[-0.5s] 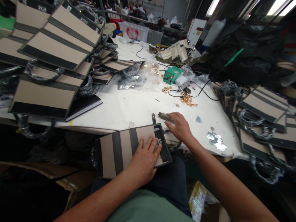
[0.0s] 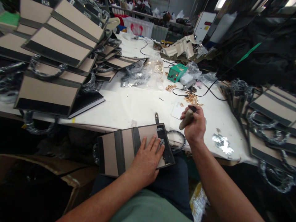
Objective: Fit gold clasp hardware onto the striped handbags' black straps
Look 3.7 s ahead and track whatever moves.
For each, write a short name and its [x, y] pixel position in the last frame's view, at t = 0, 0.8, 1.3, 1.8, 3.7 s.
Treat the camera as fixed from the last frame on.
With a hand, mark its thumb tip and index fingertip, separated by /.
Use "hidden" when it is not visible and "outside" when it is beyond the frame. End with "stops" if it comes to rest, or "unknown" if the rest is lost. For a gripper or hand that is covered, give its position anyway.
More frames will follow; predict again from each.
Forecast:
grey-wrapped metal hand tool: [187, 118] [174, 134] [173, 132] [169, 137] [175, 137]
right hand: [194, 112]/[188, 108] [177, 123]/[178, 132] [181, 120]/[180, 128] [162, 129]/[165, 139] [165, 129]/[167, 139]

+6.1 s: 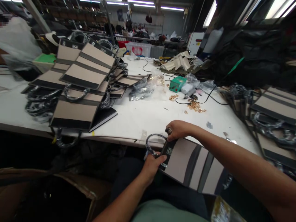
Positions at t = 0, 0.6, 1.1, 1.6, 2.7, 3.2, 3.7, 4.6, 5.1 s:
beige and black striped handbag panel: [194, 166] [195, 167] [196, 167] [195, 162] [189, 162] [191, 164] [182, 175] [165, 162] [168, 160]
grey-wrapped metal hand tool: [169, 131] [180, 135] [191, 140] [188, 142] [184, 138] [221, 148] [212, 147] [192, 145] [199, 140]

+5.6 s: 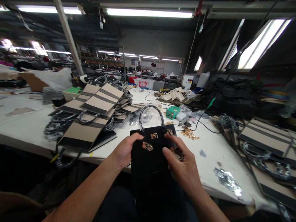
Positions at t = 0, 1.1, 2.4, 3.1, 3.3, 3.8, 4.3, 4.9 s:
beige and black striped handbag panel: [153, 173] [149, 183] outside [180, 194] [180, 192] [179, 190] [176, 194] [178, 193]
grey-wrapped metal hand tool: [178, 154] [167, 145] [214, 173] [172, 157] [176, 152] [160, 157] [159, 161] [162, 162]
left hand: [144, 139]/[151, 141] [142, 145]/[143, 147] [139, 172]/[151, 155] [157, 178]/[157, 181] stops
right hand: [166, 148]/[166, 135] [164, 149]/[163, 144] [206, 188]/[192, 171] [169, 164]/[165, 158] [170, 153]/[171, 153] [154, 151]/[157, 161] [157, 151]/[161, 163] [160, 153]/[163, 165]

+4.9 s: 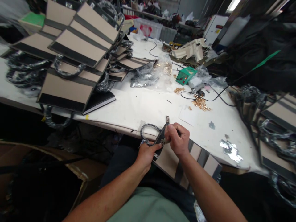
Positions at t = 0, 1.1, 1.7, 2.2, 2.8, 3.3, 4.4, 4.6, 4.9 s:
grey-wrapped metal hand tool: [174, 134] [199, 151] [194, 156] [185, 136] [223, 139] [229, 143] [183, 151] stops
small silver backing plate: hidden hidden hidden hidden [212, 121] [206, 124] [168, 130] stops
left hand: [163, 144]/[161, 146] [166, 138]/[169, 128] stops
right hand: [173, 125]/[174, 137] [174, 134]/[172, 130] [171, 139]/[170, 128] [180, 132]/[178, 128] [213, 124]/[212, 121] [209, 124]/[208, 124] [173, 132]/[170, 130] stops

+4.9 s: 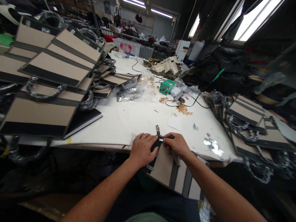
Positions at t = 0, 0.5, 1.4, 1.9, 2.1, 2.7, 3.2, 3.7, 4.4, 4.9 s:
beige and black striped handbag panel: [176, 171] [176, 171] [176, 169] [175, 169] [178, 163] [180, 158] [183, 159] [180, 161] [177, 170] [177, 169]
grey-wrapped metal hand tool: [176, 158] [175, 158] [176, 160] [177, 166] [176, 162] hidden hidden hidden [179, 163] [178, 163]
left hand: [157, 148]/[160, 138] [157, 148]/[160, 138] [159, 141]/[160, 139] [156, 141]/[161, 139] [156, 141]/[160, 139] [155, 140]/[159, 138] [156, 139]/[160, 138] [156, 139]/[160, 138] [158, 140]/[161, 139] [157, 138]/[157, 132]

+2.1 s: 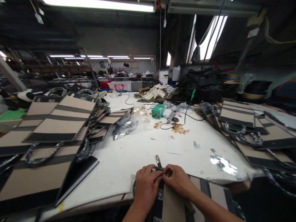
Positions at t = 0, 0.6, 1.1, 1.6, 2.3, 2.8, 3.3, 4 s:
beige and black striped handbag panel: [190, 204] [191, 194] [194, 195] [192, 199] [192, 215] [192, 213] [193, 210] [191, 211]
grey-wrapped metal hand tool: [187, 202] hidden hidden hidden [191, 202] [190, 203] [191, 202] [180, 173]
left hand: [158, 177]/[163, 174] [158, 176]/[162, 173] [158, 175]/[162, 173] [158, 175]/[162, 173] [161, 176]/[164, 174] [159, 174]/[158, 165] [162, 172]/[159, 176] [163, 173]/[157, 174]
right hand: [167, 178]/[164, 177] [168, 179]/[163, 176] [167, 176]/[163, 175] [168, 176]/[164, 175] [170, 176]/[168, 178] [170, 175]/[168, 172] [170, 177]/[168, 173] [175, 155]/[175, 153]

